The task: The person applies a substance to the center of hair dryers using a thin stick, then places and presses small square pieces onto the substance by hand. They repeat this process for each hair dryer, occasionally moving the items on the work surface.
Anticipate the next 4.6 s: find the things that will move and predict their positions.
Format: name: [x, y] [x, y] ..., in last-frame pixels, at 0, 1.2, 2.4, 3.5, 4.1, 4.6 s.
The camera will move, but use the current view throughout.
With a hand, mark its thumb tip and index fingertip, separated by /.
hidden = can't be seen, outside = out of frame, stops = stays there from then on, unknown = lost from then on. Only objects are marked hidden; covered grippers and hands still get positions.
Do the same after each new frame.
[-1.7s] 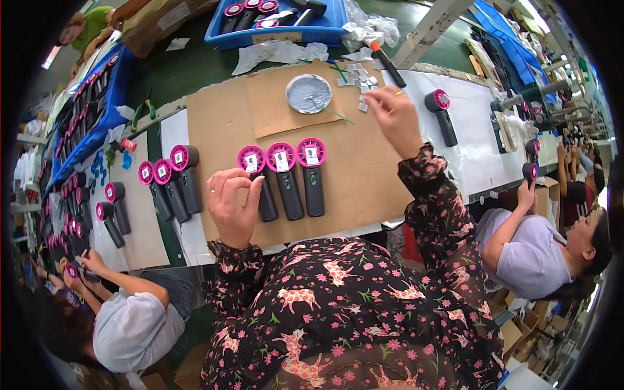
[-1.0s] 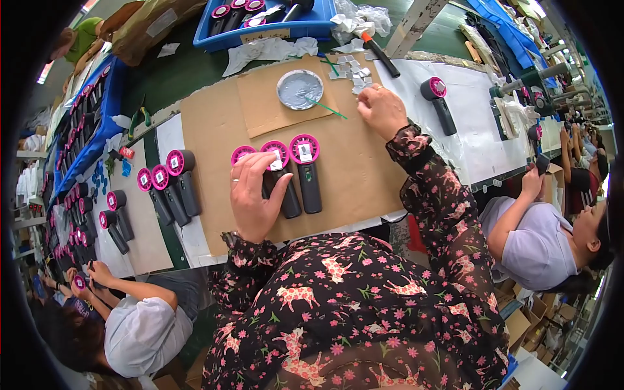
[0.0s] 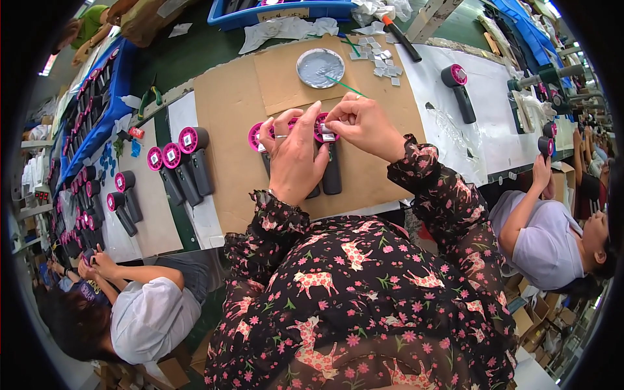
small silver square piece: hidden [392, 80] [293, 130] [296, 135] [296, 135] hidden
small silver square piece: hidden hidden hidden hidden [396, 69] [269, 129]
left hand: [323, 146]/[318, 103] [301, 152]/[275, 115] [296, 151]/[278, 110] [296, 154]/[271, 115] [273, 154]/[242, 127] [278, 151]/[250, 119]
right hand: [328, 123]/[329, 119] [391, 82]/[400, 81] [299, 123]/[298, 118] [344, 80]/[345, 76] [396, 70]/[396, 65] [273, 122]/[273, 117]

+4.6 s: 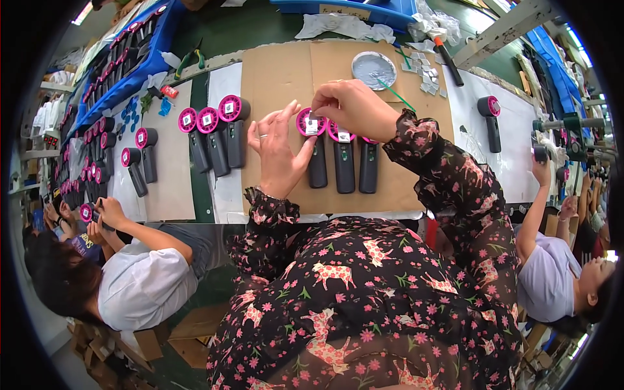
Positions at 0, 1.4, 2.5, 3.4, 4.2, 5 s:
left hand: [315, 139]/[296, 102] [358, 144]/[360, 102] [364, 149]/[369, 99] [339, 142]/[340, 96] [316, 145]/[308, 96] [315, 138]/[306, 94]
right hand: [319, 110]/[319, 106] [375, 141]/[384, 131] [371, 135]/[368, 128] [346, 129]/[343, 121] [330, 134]/[333, 126] [323, 128]/[321, 123]

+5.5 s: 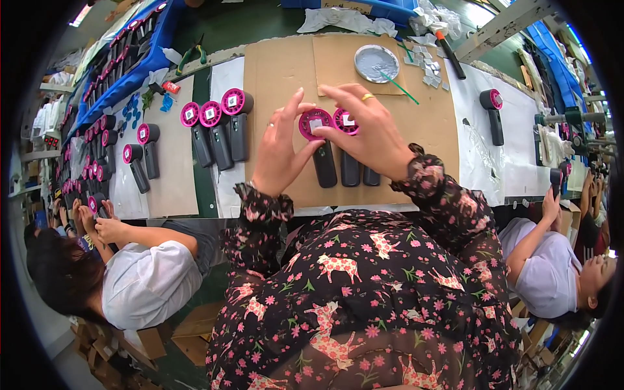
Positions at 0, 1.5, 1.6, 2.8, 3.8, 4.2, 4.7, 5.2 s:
black and pink hair dryer: [321, 146] [304, 164] [301, 160] [294, 149] [294, 149] [294, 149] [294, 149] [290, 154]
black and pink hair dryer: [349, 145] [349, 145] [349, 145] [349, 145] [365, 177] [365, 184] [341, 151] [346, 160]
black and pink hair dryer: [373, 148] [373, 148] [373, 148] [378, 171] [381, 163] stops
small silver square piece: hidden [373, 119] [373, 119] [379, 151] [383, 143] stops
small silver square piece: [348, 120] [348, 120] [348, 120] [348, 120] [368, 161] [366, 172] [339, 130] [347, 128]
small silver square piece: [316, 125] [288, 154] [284, 149] [288, 132] [288, 132] [288, 132] [288, 132] [281, 134]
left hand: [321, 141]/[303, 90] [315, 157]/[293, 125] [310, 152]/[288, 123] [379, 168]/[389, 116] [366, 174]/[375, 123] [377, 187]/[365, 140] [358, 147]/[342, 113] [291, 148]/[274, 119]
right hand: [322, 129]/[321, 92] [373, 138]/[377, 118] [378, 134]/[382, 116] [375, 151]/[387, 121] [359, 166]/[368, 119] [362, 176]/[374, 128] [390, 159]/[400, 135] [404, 127]/[412, 109]

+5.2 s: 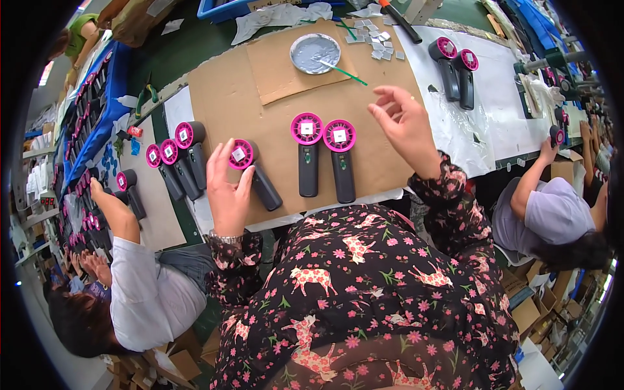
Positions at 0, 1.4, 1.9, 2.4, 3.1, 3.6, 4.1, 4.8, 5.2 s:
black and pink hair dryer: [252, 172] [268, 163] stops
small silver square piece: [238, 154] [260, 144] stops
thin green stick: [346, 73] [347, 69] [356, 66] [356, 64] [330, 57] [330, 63] [328, 60] [345, 58] [347, 60]
left hand: [256, 163]/[232, 139] [341, 151]/[334, 120] [339, 152]/[331, 122] [335, 151]/[332, 120] unknown
right hand: [368, 113]/[372, 91] [360, 73]/[363, 67] [365, 64]/[368, 66] [361, 65]/[362, 72] [343, 59]/[343, 66] [342, 63]/[342, 69] [341, 62]/[341, 68] [362, 60]/[360, 63] [364, 62]/[364, 66]

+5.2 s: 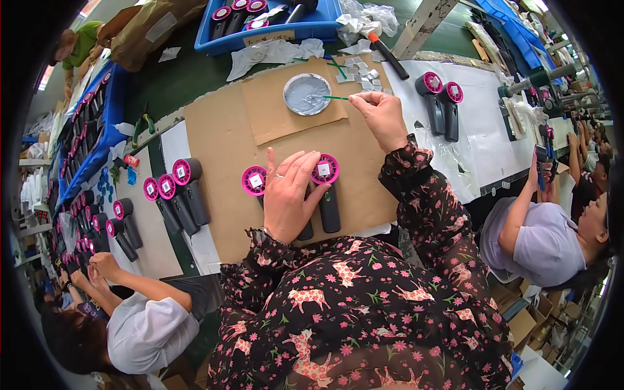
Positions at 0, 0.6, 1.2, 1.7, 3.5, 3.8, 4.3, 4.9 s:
thin green stick: [334, 97] [340, 90] [338, 88] [333, 90] [342, 177] [347, 179] [353, 172] [356, 119]
right hand: [350, 98]/[351, 101] [352, 94]/[353, 94] [357, 91]/[355, 94] [353, 91]/[351, 93] [377, 203]/[359, 189] [376, 197]/[365, 189] [376, 186]/[375, 178] [380, 128]/[376, 124]

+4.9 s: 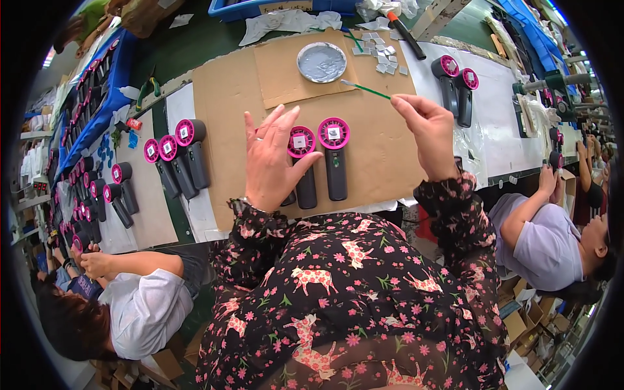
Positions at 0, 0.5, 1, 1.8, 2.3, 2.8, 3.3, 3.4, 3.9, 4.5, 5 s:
thin green stick: [371, 91] [355, 69] [354, 69] [357, 71] [364, 57] [341, 125] [324, 145] [323, 146] [330, 145] [336, 134] [361, 69]
right hand: [395, 102]/[391, 98] [373, 70]/[374, 73] [369, 70]/[370, 73] [377, 69]/[374, 71] [391, 65]/[382, 67] [372, 130]/[367, 128] [356, 162]/[344, 152] [358, 168]/[342, 157] [357, 161]/[347, 154] [360, 143]/[357, 136] [378, 74]/[379, 74]

